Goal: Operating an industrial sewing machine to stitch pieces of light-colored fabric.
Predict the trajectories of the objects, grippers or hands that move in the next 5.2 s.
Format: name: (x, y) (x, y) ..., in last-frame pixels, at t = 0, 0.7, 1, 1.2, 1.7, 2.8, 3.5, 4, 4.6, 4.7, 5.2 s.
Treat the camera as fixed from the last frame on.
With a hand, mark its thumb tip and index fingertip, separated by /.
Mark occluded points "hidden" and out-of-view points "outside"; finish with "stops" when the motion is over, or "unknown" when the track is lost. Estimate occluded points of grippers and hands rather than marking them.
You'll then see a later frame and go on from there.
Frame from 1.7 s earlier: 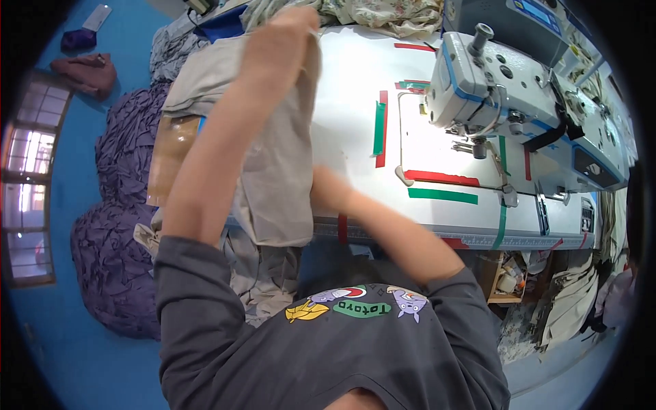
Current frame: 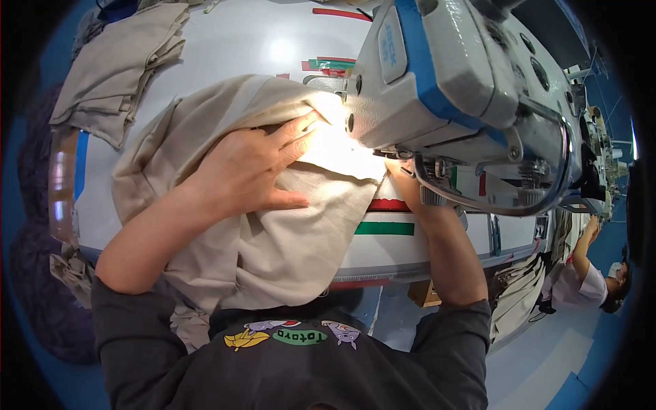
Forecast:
large beige fabric piece with white strip: (251, 195) (225, 184) (226, 189) (232, 189) (231, 186) (225, 177) (243, 194) (246, 192) (243, 212) (238, 224) (267, 228)
left hand: (301, 195)/(307, 147) (346, 262)/(351, 234) (340, 231)/(326, 223) (335, 222)/(326, 213) (335, 218)/(331, 212) (312, 216)/(345, 186) (340, 211)/(351, 170) (343, 203)/(350, 163) (303, 207)/(289, 191) (290, 219)/(284, 202) (234, 235)/(220, 219)
right hand: (396, 162)/(401, 158) (373, 187)/(353, 182) (365, 179)/(361, 174) (359, 177)/(357, 166) (356, 177)/(354, 166) (359, 171)/(378, 138) (372, 162)/(380, 148) (375, 163)/(386, 150) (352, 204)/(336, 190) (262, 294)/(258, 259) (319, 333)/(320, 338)

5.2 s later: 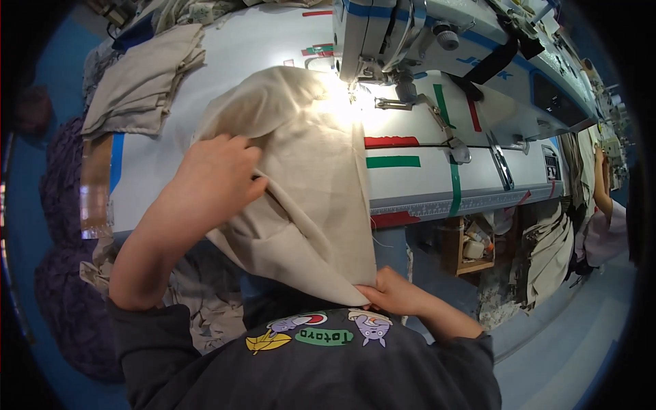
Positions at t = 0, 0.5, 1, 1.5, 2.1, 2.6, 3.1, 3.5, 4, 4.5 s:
large beige fabric piece with white strip: (292, 179) (278, 170) (278, 172) (273, 174) (288, 178) (288, 182) (287, 171) (290, 168) (294, 163) (291, 155)
metal swing-arm seam guide: (455, 145) (455, 145) (444, 131) (384, 128) (386, 125) (385, 109) stops
left hand: (263, 185)/(250, 173) (330, 161)/(346, 150) (337, 163)/(357, 146) (336, 160)/(356, 132) (361, 155)/(366, 144) (318, 135)/(321, 123) (318, 114)/(320, 99) (314, 100)/(315, 84) (311, 65)/(311, 49) (278, 183)/(267, 150)
right hand: (350, 289)/(353, 298) (485, 164)/(487, 158) (440, 164)/(446, 135) (368, 173)/(357, 148) (397, 143)/(399, 126) (357, 204)/(344, 194) (360, 188)/(354, 184) (359, 185)/(352, 181) (359, 179)/(353, 178) (361, 275)/(358, 276)

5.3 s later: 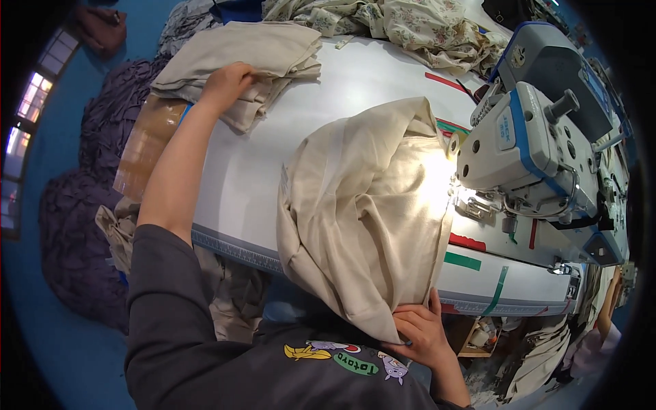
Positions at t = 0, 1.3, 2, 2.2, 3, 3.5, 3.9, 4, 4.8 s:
large beige fabric piece with white strip: (364, 210) (398, 154) (389, 159) (383, 155) (377, 145) stops
hemmed beige fabric panel: (236, 61) (351, 259) (353, 258) (349, 253) (349, 256) (351, 255) (352, 255) (353, 255) (349, 250)
left hand: (248, 78)/(248, 73) (415, 230)/(420, 211) (428, 225)/(414, 213) (426, 220)/(414, 208) (435, 220)/(422, 209) (432, 214)/(418, 202) (435, 214)/(424, 200) (434, 213)/(424, 199) (424, 225)/(440, 216)
right hand: (384, 341)/(389, 324) (413, 317)/(426, 304) (402, 325)/(406, 333) (400, 325)/(404, 325) (393, 317)/(398, 321) (404, 316)/(408, 332) (407, 322)/(409, 335) (410, 323)/(412, 334) (441, 251)/(450, 262)

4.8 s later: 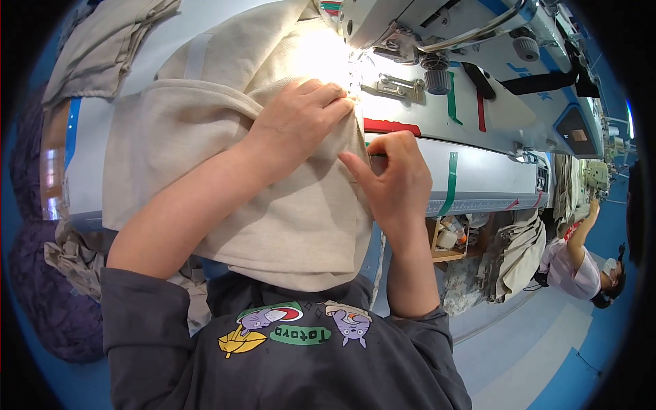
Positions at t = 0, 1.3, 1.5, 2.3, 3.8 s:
large beige fabric piece with white strip: (256, 49) (251, 48) (251, 48) (252, 39) (260, 22)
hemmed beige fabric panel: (238, 174) (233, 173) (233, 173) (235, 159) (233, 135)
left hand: (332, 121)/(349, 105) (334, 111)/(344, 99) (326, 128)/(344, 109) (323, 119)/(343, 96) (325, 108)/(338, 83)
right hand: (362, 147)/(379, 158) (340, 226)/(358, 237) (344, 227)/(360, 236) (351, 215)/(363, 221) (358, 197)/(368, 195)

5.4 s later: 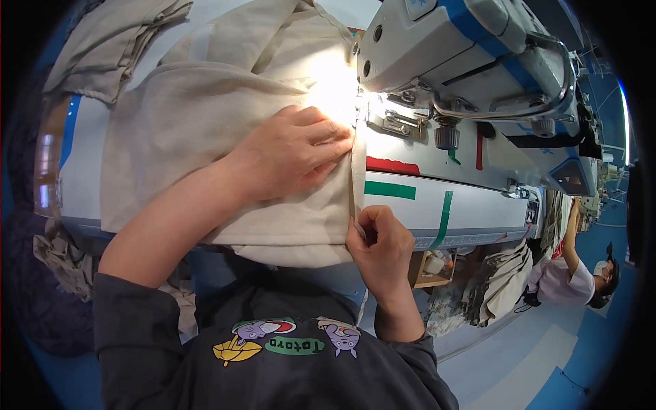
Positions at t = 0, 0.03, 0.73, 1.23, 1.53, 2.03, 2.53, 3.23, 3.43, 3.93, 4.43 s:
large beige fabric piece with white strip: (272, 39) (271, 38) (277, 36) (279, 37) (284, 39) (280, 41) (282, 40) (289, 29) (289, 29) (285, 27) (275, 20)
hemmed beige fabric panel: (231, 154) (230, 152) (215, 146) (228, 146) (236, 154) (239, 154) (240, 150) (251, 127) (248, 125) (243, 122) (226, 106)
left hand: (325, 161)/(352, 141) (324, 158)/(352, 139) (328, 220)/(328, 200) (287, 161)/(308, 147) (324, 227)/(337, 216) (314, 235)/(343, 222) (315, 231)/(332, 217) (324, 202)/(345, 179) (330, 154)/(348, 136) (327, 149)/(354, 134) (331, 138)/(339, 132)
right hand: (352, 224)/(364, 222) (353, 224)/(364, 221) (338, 249)/(342, 231) (354, 235)/(358, 220) (337, 261)/(335, 254) (356, 236)/(356, 224) (352, 235)/(345, 218) (354, 228)/(348, 215) (356, 227)/(350, 216) (358, 227)/(349, 213) (357, 213)/(352, 196)

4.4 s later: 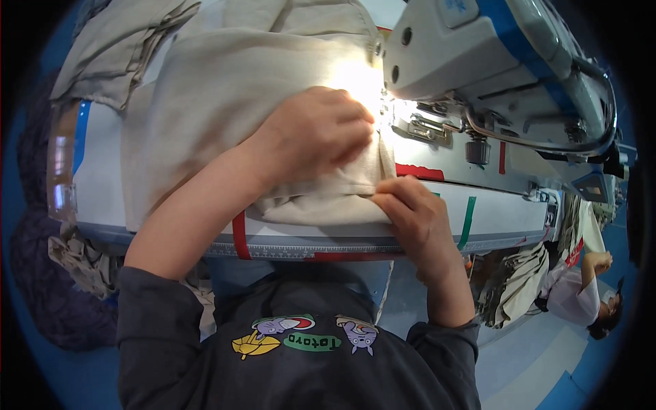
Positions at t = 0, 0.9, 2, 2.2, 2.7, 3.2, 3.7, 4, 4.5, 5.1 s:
large beige fabric piece with white strip: (292, 18) (328, 235) (336, 216) (337, 214) (335, 182) (335, 173) (325, 156) (291, 140) (283, 162) (266, 166)
hemmed beige fabric panel: (246, 113) (243, 138) (256, 108) (255, 108) (246, 80) (246, 99) (233, 102) (271, 24) (239, 27) (239, 27)
left hand: (355, 142)/(364, 136) (342, 189)/(366, 173) (345, 177)/(366, 159) (346, 178)/(367, 156) (356, 145)/(361, 130) (295, 230)/(305, 157) (321, 238)/(322, 187) (201, 77)/(215, 54) (255, 215)/(216, 188) (334, 215)/(354, 200)
right hand: (381, 218)/(377, 201) (373, 241)/(366, 231) (376, 227)/(378, 220) (381, 224)/(375, 211) (384, 199)/(380, 188) (354, 263)/(348, 257) (371, 254)/(368, 250) (373, 240)/(372, 235) (362, 265)/(369, 259) (370, 204)/(406, 201)

